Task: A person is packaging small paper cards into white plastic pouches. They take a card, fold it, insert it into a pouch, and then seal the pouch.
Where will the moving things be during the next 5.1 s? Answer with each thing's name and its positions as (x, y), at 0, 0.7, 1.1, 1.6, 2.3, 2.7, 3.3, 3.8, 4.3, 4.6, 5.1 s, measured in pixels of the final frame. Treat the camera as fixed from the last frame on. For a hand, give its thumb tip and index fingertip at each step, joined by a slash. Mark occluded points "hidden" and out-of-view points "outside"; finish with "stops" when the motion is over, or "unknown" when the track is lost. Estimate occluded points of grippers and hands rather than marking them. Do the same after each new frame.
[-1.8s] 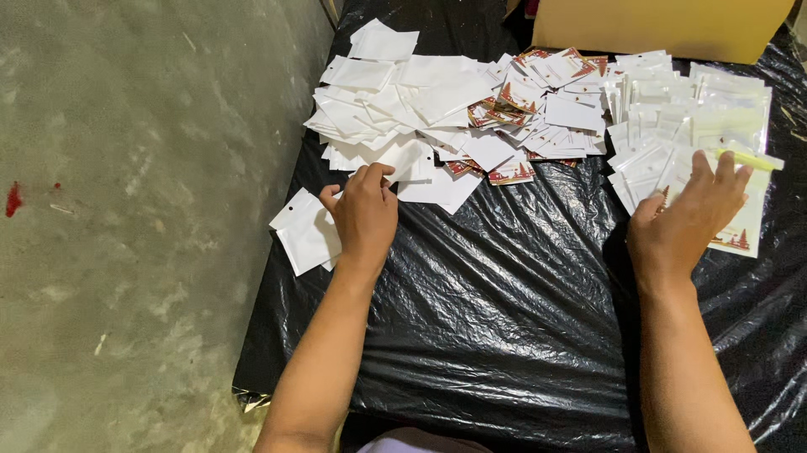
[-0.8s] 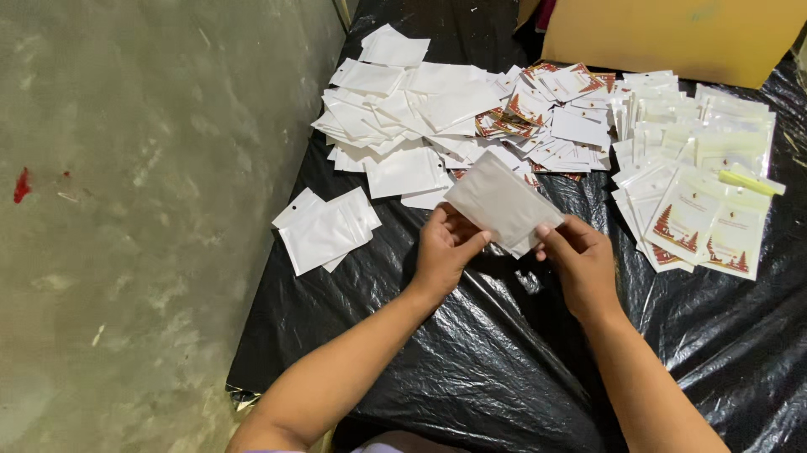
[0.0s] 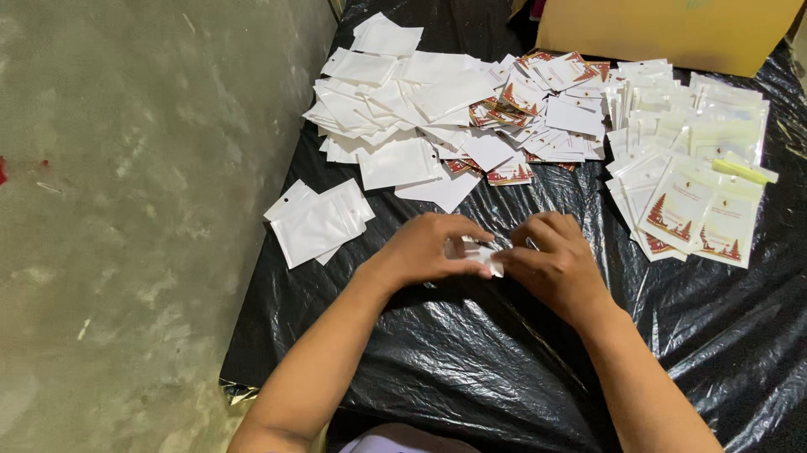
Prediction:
white plastic zip pouch: (475, 254) (472, 276) (476, 277) (478, 278) (474, 269) (471, 267) (480, 246) (479, 238) stops
white card with red temple print: (488, 151) (488, 151) (488, 151) (488, 151) (488, 151) (488, 151) (488, 151) (488, 151) (488, 151) (482, 152) (498, 175)
left hand: (485, 274)/(489, 241) (505, 279)/(516, 247) (509, 266)/(519, 244) (506, 251)/(523, 245) (502, 236)/(516, 241) (498, 233)/(509, 229) (503, 274)/(506, 208) (493, 271)/(498, 208) (495, 268)/(495, 209) stops
right hand: (494, 252)/(503, 258) (508, 251)/(517, 250) (504, 248)/(510, 246) (515, 234)/(516, 236) (510, 232)/(516, 225) (517, 238)/(519, 239) (496, 268)/(499, 257) (543, 232)/(532, 224) (552, 192)/(540, 154) (505, 184)/(492, 151) (505, 205)/(506, 183)

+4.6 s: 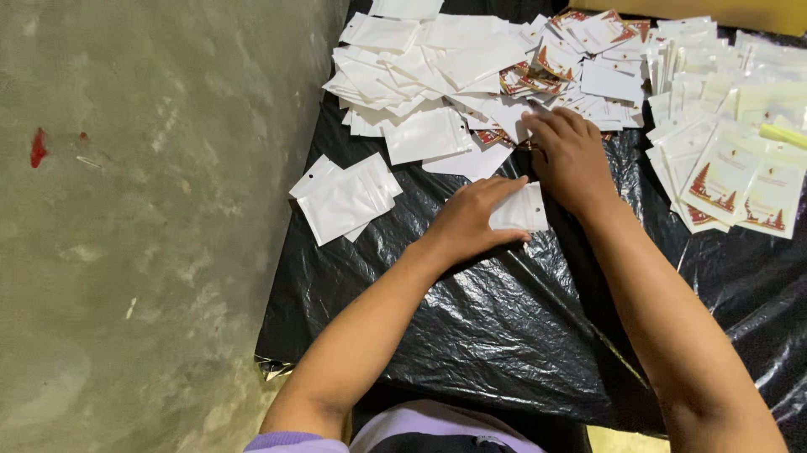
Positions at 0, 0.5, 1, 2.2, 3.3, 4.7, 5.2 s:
white plastic zip pouch: (511, 209) (512, 210) (513, 211) (513, 211) (510, 213) (525, 210) (532, 215)
white card with red temple print: (514, 121) (531, 145) (564, 176) (586, 213) (565, 212) (534, 213) (539, 217)
left hand: (529, 239)/(529, 181) (526, 240)/(527, 183) (528, 240)/(526, 181) (527, 242)/(529, 182) (527, 247)/(535, 184) (543, 247)/(545, 183) (546, 250)/(554, 187)
right hand: (537, 155)/(524, 120) (537, 177)/(539, 154) (581, 195)/(582, 198) (597, 240)/(591, 194) (562, 235)/(560, 197) (565, 206)/(567, 197) (566, 203)/(559, 231)

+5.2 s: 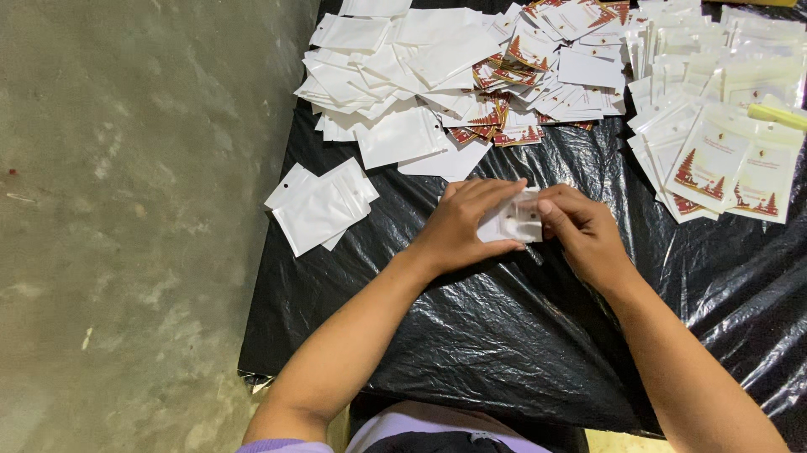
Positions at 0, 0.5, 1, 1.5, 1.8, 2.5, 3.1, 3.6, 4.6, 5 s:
white plastic zip pouch: (502, 218) (503, 211) (520, 238) (520, 239) (518, 239) (759, 138) (721, 155) (729, 164) stops
white plastic zip pouch: (401, 137) (401, 137) (401, 137) (401, 137) (401, 137) (401, 137) (404, 141) (429, 144) (515, 220) (514, 224)
white card with red temple print: (511, 219) (504, 213) (519, 247) (519, 249) (517, 248) (752, 147) (713, 162) (715, 165) (720, 173) (720, 173)
left hand: (521, 252)/(525, 186) (525, 248)/(519, 168) (507, 204)/(510, 200) (513, 200)/(513, 213) (491, 200)/(506, 223) (426, 169)/(427, 157) (388, 172)/(400, 146) (397, 153)/(422, 132) (531, 249)/(532, 179) (540, 245)/(534, 189)
right hand: (538, 202)/(533, 231) (520, 225)/(509, 193) (536, 202)/(530, 207) (529, 195)/(522, 217) (548, 193)/(526, 227) (778, 163)/(802, 118) (701, 200)/(708, 161) (670, 172)/(682, 135) (539, 208)/(537, 209) (544, 205)/(547, 196)

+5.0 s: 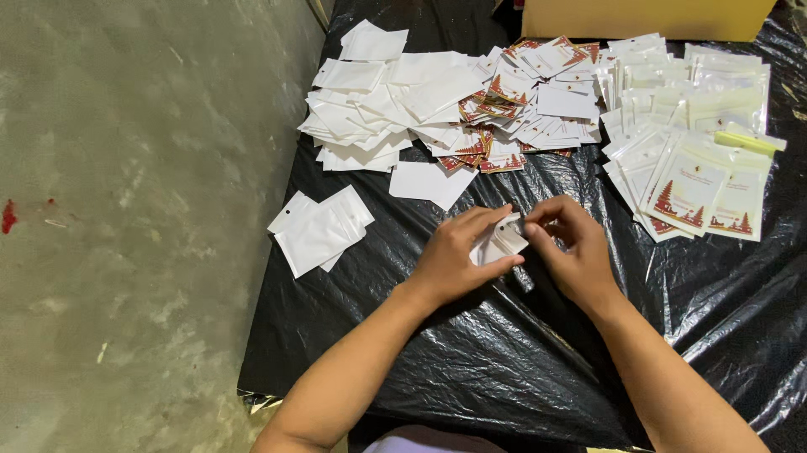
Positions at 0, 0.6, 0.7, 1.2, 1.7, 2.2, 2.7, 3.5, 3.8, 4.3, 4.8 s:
white plastic zip pouch: (496, 242) (471, 266) (471, 269) (491, 248) (476, 237) (465, 235) (468, 236) (475, 228) (483, 237) (483, 231) (490, 237)
white card with red temple print: (502, 156) (502, 156) (502, 156) (502, 156) (502, 156) (539, 189) (539, 254) (529, 233) (516, 241) (509, 232) (495, 240)
left hand: (521, 261)/(513, 209) (498, 240)/(512, 249) (490, 245)/(494, 218) (500, 272)/(510, 218) (494, 254)/(491, 209) (489, 251)/(486, 209) (490, 252)/(486, 210) (495, 263)/(493, 202) (503, 273)/(508, 210) (503, 267)/(505, 207) (510, 266)/(512, 211)
right hand: (524, 224)/(527, 216) (510, 264)/(513, 259) (506, 258)/(511, 253) (496, 246)/(501, 248) (541, 216)/(536, 175) (541, 224)/(544, 212) (566, 266)/(522, 222) (532, 251)/(526, 220) (524, 256)/(512, 227) (541, 228)/(543, 213) (519, 231)/(504, 225)

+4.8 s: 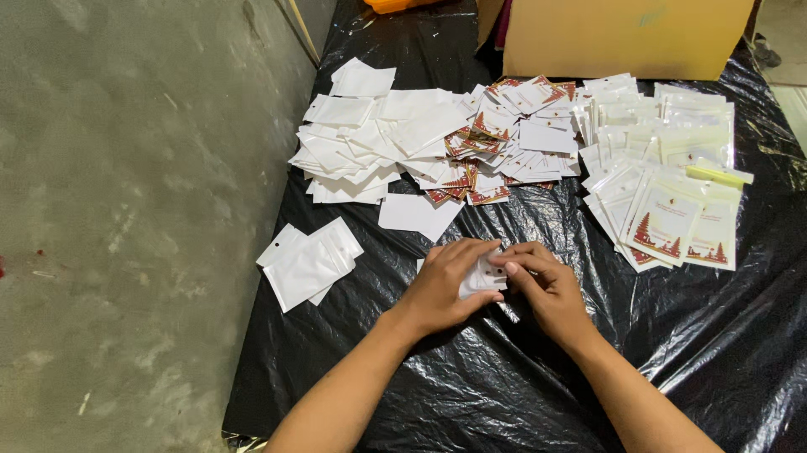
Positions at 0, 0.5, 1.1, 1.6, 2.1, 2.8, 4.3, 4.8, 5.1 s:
white plastic zip pouch: (477, 277) (479, 278) (496, 291) (502, 299) (582, 217) (648, 216) (640, 231) (647, 237) (647, 237)
white plastic zip pouch: hidden hidden hidden hidden hidden (360, 191) (394, 194) (394, 175) (488, 251)
white card with red temple print: (483, 276) (480, 280) (496, 298) (501, 305) (583, 223) (647, 224) (640, 238) (648, 243) (648, 243)
left hand: (498, 300)/(499, 246) (491, 300)/(496, 237) (494, 262)/(494, 258) (472, 256)/(489, 274) (442, 231)/(464, 238) (435, 224)/(453, 232) (360, 204)/(369, 197) (359, 205)/(354, 202) (443, 238)/(425, 218)
right hand: (506, 265)/(491, 259) (486, 290)/(478, 266) (503, 258)/(496, 267) (519, 247)/(501, 285) (607, 226)/(616, 198) (653, 240)/(656, 211) (639, 230)/(643, 205) (632, 231)/(631, 207) (594, 234)/(590, 218)

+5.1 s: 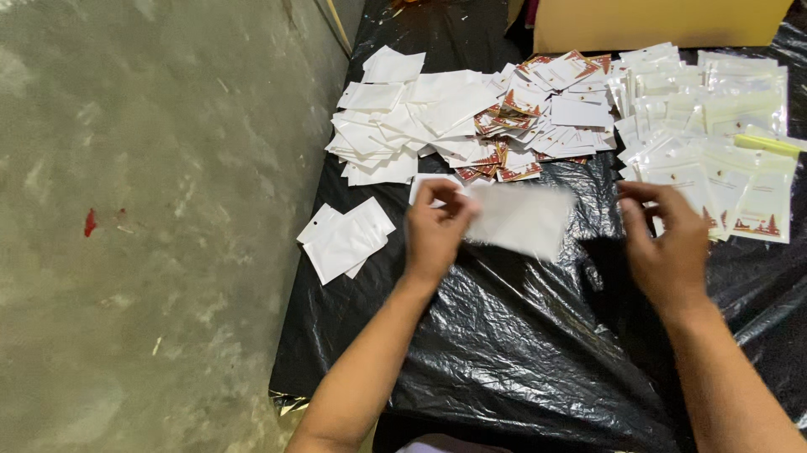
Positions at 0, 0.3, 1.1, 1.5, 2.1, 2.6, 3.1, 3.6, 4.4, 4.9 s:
white plastic zip pouch: (517, 219) (535, 282) (530, 246) (537, 252) (536, 254) (536, 257) (532, 258) (522, 270) (519, 250) (509, 241)
left hand: (473, 209)/(455, 190) (530, 246)/(525, 226) (544, 275)/(529, 199) (558, 282)/(539, 203) (560, 285)/(544, 204) (549, 288)/(545, 209) (554, 280)/(544, 217) (549, 287)/(546, 229) (534, 270)/(533, 227) (518, 260)/(522, 225)
right hand: (628, 200)/(624, 185) (551, 256)/(550, 219) (545, 250)/(550, 253) (555, 236)/(552, 231) (560, 233)/(555, 233) (553, 246)/(551, 244) (562, 252)/(547, 242) (547, 275)/(534, 274) (534, 267)/(520, 251) (542, 256)/(532, 231)

